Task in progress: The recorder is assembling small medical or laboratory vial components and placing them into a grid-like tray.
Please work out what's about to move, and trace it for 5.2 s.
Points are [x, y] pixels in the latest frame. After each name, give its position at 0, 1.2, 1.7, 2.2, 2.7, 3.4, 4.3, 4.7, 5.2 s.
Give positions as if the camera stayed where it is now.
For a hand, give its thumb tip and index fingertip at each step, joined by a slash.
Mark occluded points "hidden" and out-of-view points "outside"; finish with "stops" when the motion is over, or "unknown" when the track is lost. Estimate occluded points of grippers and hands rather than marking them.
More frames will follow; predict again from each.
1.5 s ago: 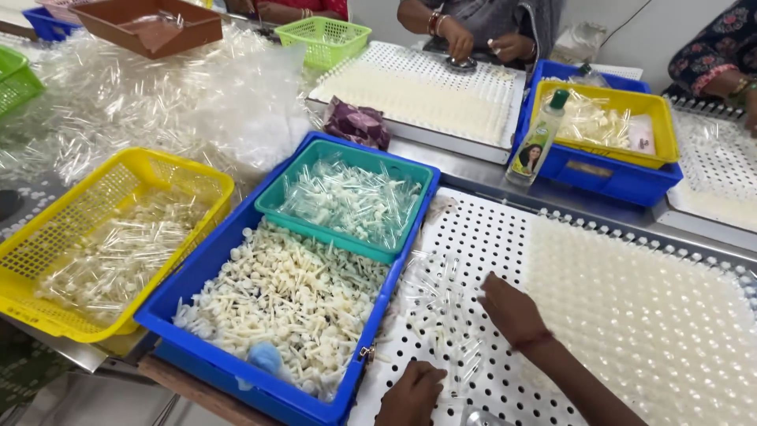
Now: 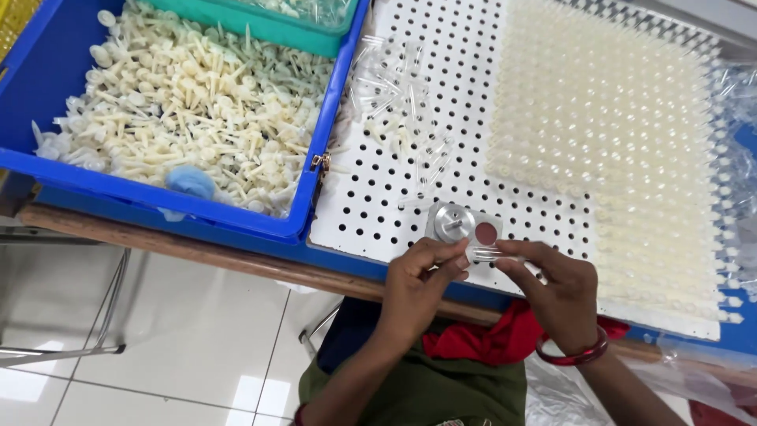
clear plastic tube: hidden [449, 166] [516, 246] [529, 255] [502, 268] hidden hidden hidden hidden
cream plastic stem cap: hidden hidden hidden [462, 274] [492, 269] hidden hidden hidden hidden
clear plastic tube: hidden hidden hidden hidden hidden hidden [450, 163] [508, 239] [532, 252]
left hand: [462, 262]/[468, 244] [397, 232]/[411, 213] [370, 271]/[377, 261] [456, 281]/[461, 263] [478, 283]/[491, 262] [334, 186]/[328, 180] [364, 225]/[370, 221] [352, 254]/[365, 234] [461, 271]/[467, 255]
right hand: [503, 261]/[500, 244] [467, 194]/[461, 184] [519, 253]/[517, 234] [524, 269]/[521, 247] [515, 271]/[510, 256] [510, 191]/[517, 184] [450, 169]/[459, 157] [511, 249]/[509, 227] [530, 265]/[528, 242]

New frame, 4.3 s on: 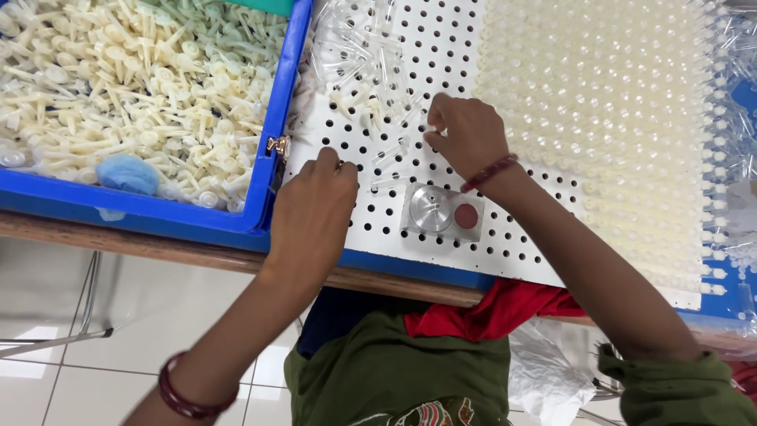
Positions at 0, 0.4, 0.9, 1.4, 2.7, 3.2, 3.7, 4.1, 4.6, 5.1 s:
clear plastic tube: [428, 130] [490, 214] [515, 228] [489, 235] hidden hidden hidden hidden hidden hidden
cream plastic stem cap: hidden hidden [450, 244] [471, 236] hidden hidden hidden hidden hidden hidden
clear plastic tube: hidden hidden hidden hidden [504, 209] [499, 223] [480, 238] hidden hidden hidden
cream plastic stem cap: hidden hidden hidden hidden hidden [436, 237] [467, 239] hidden hidden hidden
left hand: [333, 203]/[339, 199] [320, 236]/[335, 214] [438, 254]/[444, 236] [460, 251]/[470, 232] [334, 183]/[339, 180] [421, 252]/[428, 234] [454, 256]/[465, 240] [357, 146]/[371, 118] [347, 172]/[354, 158] [378, 238]/[387, 226]
right hand: [428, 137]/[437, 123] [493, 225]/[491, 201] [512, 242]/[510, 217] [491, 243]/[484, 226] [501, 220]/[495, 200] [499, 239]/[497, 221] [494, 240]/[483, 227] [506, 172]/[514, 159] [413, 182]/[407, 155] [477, 239]/[476, 215]

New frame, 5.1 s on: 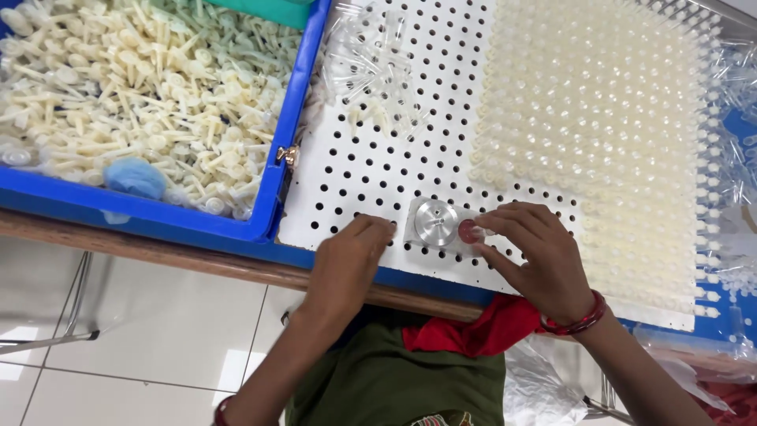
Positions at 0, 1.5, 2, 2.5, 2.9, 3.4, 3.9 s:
clear plastic tube: hidden hidden hidden [483, 144] [493, 223] [493, 244] [524, 216]
cream plastic stem cap: hidden hidden hidden hidden hidden [475, 245] [510, 214]
left hand: [382, 241]/[391, 229] [389, 142]/[393, 124] [378, 225]/[383, 207] [387, 234]/[400, 213] [399, 235]/[410, 220] [461, 252]/[466, 227] [444, 242]/[446, 206]
right hand: [480, 246]/[480, 221] [444, 135]/[442, 125] [448, 147]/[460, 134] [471, 163]/[468, 128] [494, 236]/[491, 208] [505, 256]/[500, 236] [535, 223]/[536, 209]

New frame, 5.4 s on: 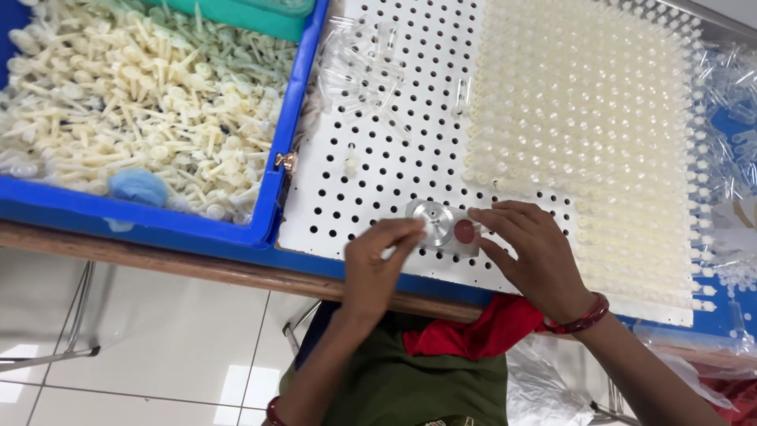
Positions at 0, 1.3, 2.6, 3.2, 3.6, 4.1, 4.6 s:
clear plastic tube: hidden hidden [461, 252] [455, 259] [457, 241] [609, 285] hidden
cream plastic stem cap: hidden hidden [439, 254] [434, 258] [441, 245] [589, 282] hidden
left hand: [420, 237]/[421, 223] [392, 194]/[396, 177] [431, 266]/[435, 245] [422, 263]/[431, 248] [421, 254]/[426, 242] [120, 46]/[113, 27] [215, 97]/[213, 96]
right hand: [480, 244]/[474, 216] [505, 198]/[510, 175] [478, 260]/[473, 241] [468, 258]/[469, 239] [468, 246]/[458, 233] [603, 293]/[608, 284] [567, 214]/[577, 203]

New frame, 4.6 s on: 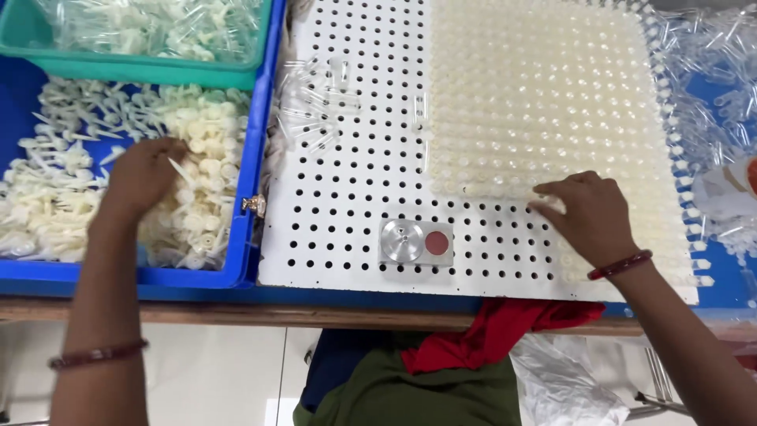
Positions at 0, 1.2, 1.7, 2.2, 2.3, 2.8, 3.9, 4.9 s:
metal jig block with round disc and red pad: [415, 243] [415, 243] [415, 243] [415, 243] [415, 243] [429, 253] [341, 239] [341, 239]
cream plastic stem cap: hidden [248, 201] [329, 242] [406, 281] [416, 269] [473, 257] hidden hidden
left hand: [181, 154]/[180, 153] [237, 224]/[225, 200] [323, 301]/[334, 277] [395, 292]/[399, 275] [411, 282]/[412, 262] [448, 294]/[450, 242] [190, 208]/[170, 205] [352, 280]/[349, 262]
right hand: [535, 205]/[544, 193] [411, 168]/[404, 149] [468, 260]/[467, 239] [466, 258]/[463, 238] [476, 259]/[470, 241] [497, 250]/[489, 241] [393, 143]/[378, 123] [399, 243]/[391, 226]

